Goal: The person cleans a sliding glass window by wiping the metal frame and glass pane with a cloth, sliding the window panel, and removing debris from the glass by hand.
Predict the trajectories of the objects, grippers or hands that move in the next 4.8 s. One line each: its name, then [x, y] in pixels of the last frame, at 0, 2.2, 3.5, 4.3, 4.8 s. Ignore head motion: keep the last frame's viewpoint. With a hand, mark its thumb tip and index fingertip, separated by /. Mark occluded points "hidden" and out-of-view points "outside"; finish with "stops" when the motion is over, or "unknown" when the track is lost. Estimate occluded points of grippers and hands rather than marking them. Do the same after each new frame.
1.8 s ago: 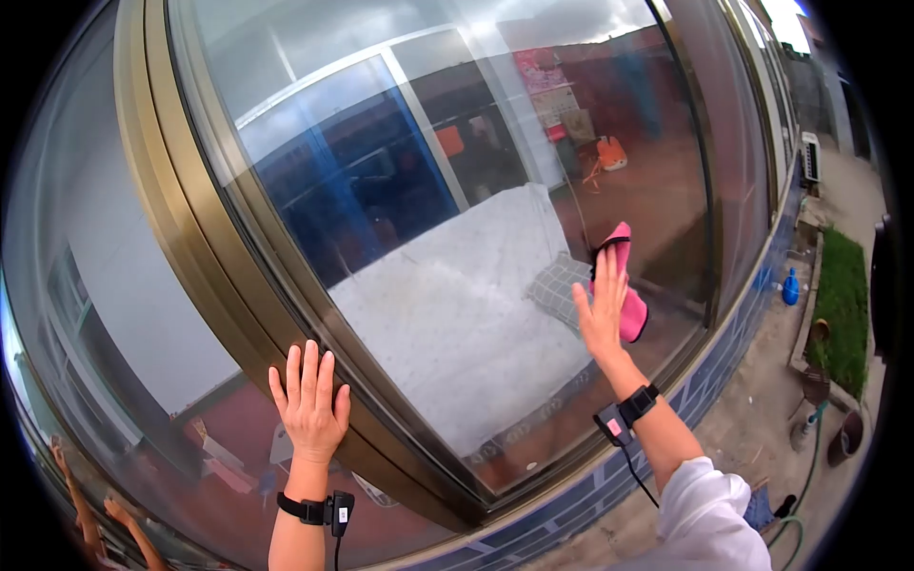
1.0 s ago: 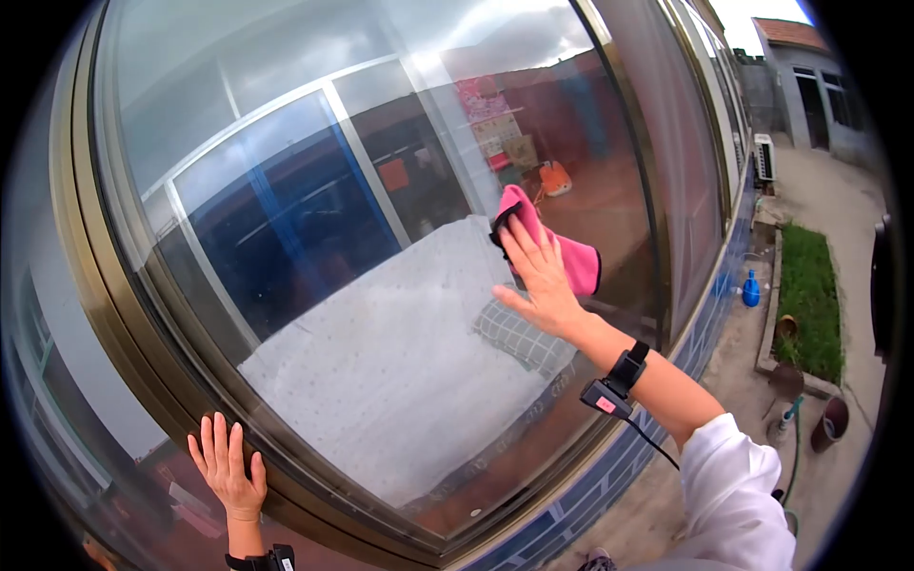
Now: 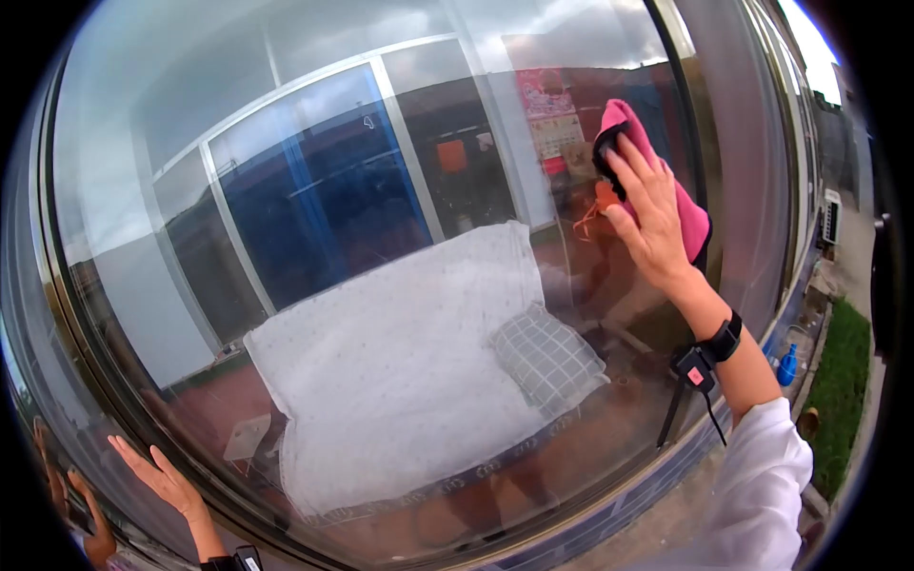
pink cloth with black trim: [653, 183] [444, 134] [471, 165] [533, 205] [668, 358]
right hand: [610, 214]/[611, 160] [377, 110]/[371, 97] [407, 127]/[374, 117] [436, 178]/[404, 159] [653, 338]/[643, 322]

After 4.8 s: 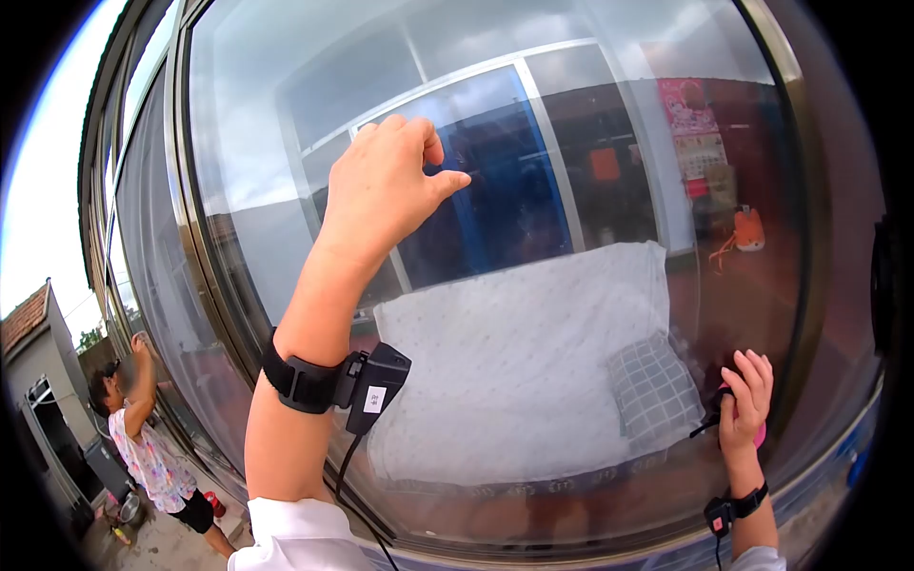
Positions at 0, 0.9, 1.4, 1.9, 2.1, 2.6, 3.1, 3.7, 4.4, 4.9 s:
left hand: [458, 174]/[424, 162] [458, 159]/[436, 160] [463, 165]/[439, 163] [460, 159]/[435, 157] [456, 160]/[440, 163] [445, 155]/[435, 163] [456, 154]/[428, 154] [457, 184]/[458, 156] [466, 165]/[459, 155] [466, 170]/[457, 154]
right hand: [735, 392]/[729, 371] [732, 401]/[728, 382] [730, 401]/[730, 383] [734, 404]/[731, 384] [733, 401]/[730, 382] [732, 405]/[729, 386] [732, 410]/[730, 392] stops

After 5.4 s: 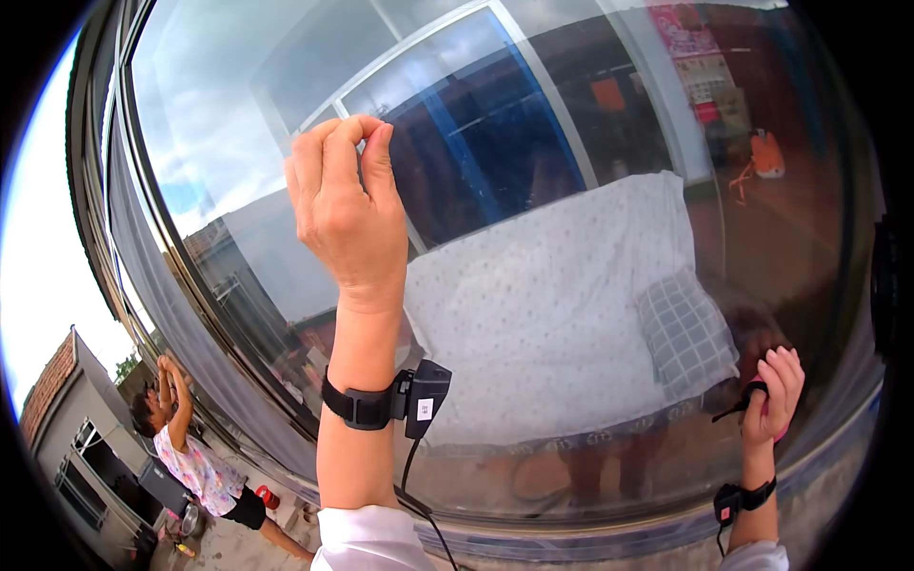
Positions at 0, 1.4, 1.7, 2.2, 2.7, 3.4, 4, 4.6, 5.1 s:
pink cloth with black trim: [764, 407] [765, 408] [759, 410] [540, 478] [440, 386] [456, 385] stops
left hand: [385, 128]/[372, 130] [367, 103]/[361, 99] [507, 206]/[505, 174] [553, 456]/[546, 392] [468, 394]/[453, 378] [478, 402]/[472, 385] stops
right hand: [768, 387]/[766, 363] [765, 385]/[764, 367] [761, 382]/[767, 360] [517, 485]/[501, 431] [367, 89]/[355, 72] [384, 93]/[366, 88] [372, 76]/[362, 66] [360, 89]/[353, 79] [368, 76]/[348, 40]

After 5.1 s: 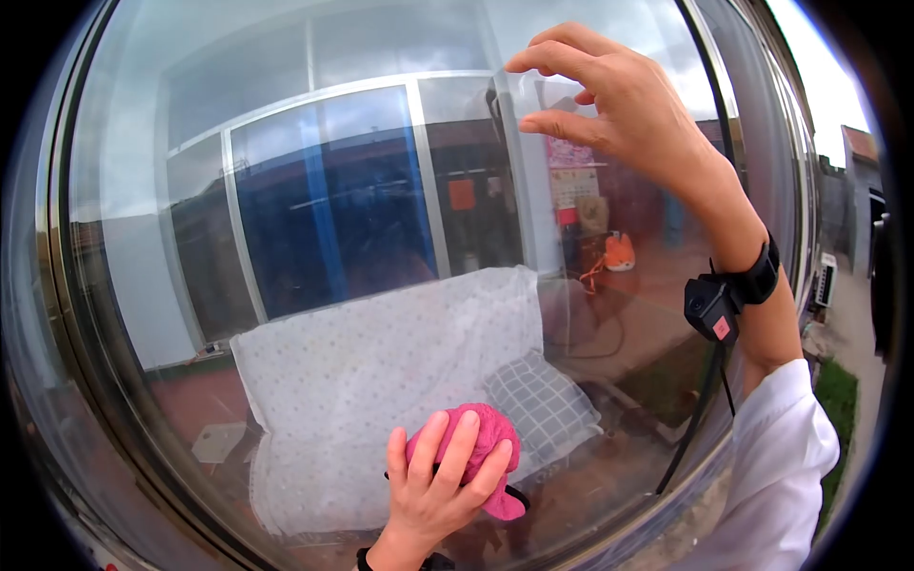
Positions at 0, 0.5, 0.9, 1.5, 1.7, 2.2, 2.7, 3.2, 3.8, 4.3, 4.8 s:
pink cloth with black trim: [471, 453] [470, 452] [467, 452] [466, 456] [467, 456] [451, 518] [461, 520] stops
left hand: [496, 462]/[505, 443] [491, 461]/[501, 442] [490, 461]/[501, 443] [490, 463]/[500, 445] [487, 464]/[498, 446] [469, 522]/[479, 512] [479, 522]/[493, 509] [471, 531]/[490, 522] [476, 539]/[489, 526] [480, 537]/[491, 523] [474, 533]/[483, 526]
right hand: [528, 113]/[538, 75] [521, 111]/[530, 72] [554, 117]/[528, 93] [483, 185]/[460, 89] [420, 173]/[432, 59] [560, 151]/[540, 68] [342, 453]/[255, 381] [93, 189]/[100, 105] [108, 236]/[88, 176] [372, 361]/[359, 251] [529, 135]/[525, 109]

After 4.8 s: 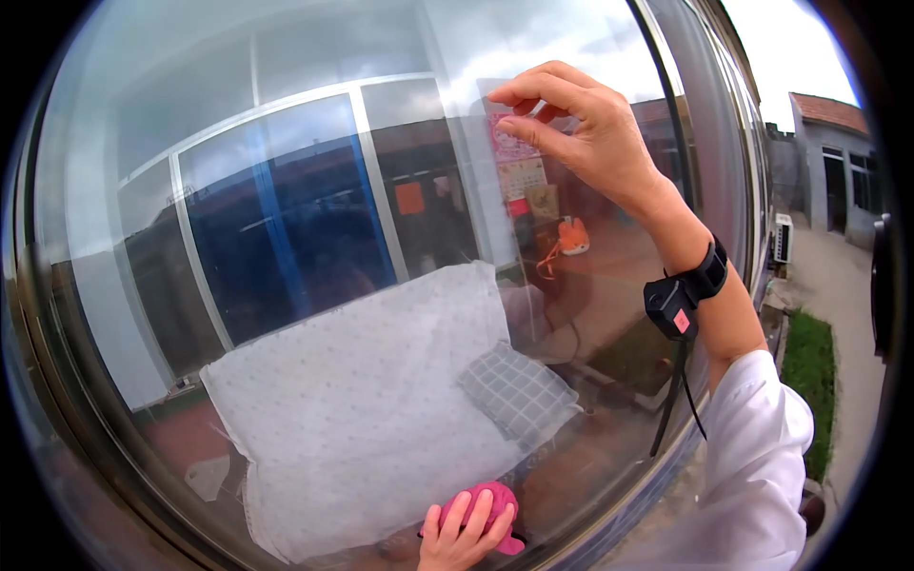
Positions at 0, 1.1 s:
right hand: [513, 123]/[508, 100] [500, 110]/[511, 99]

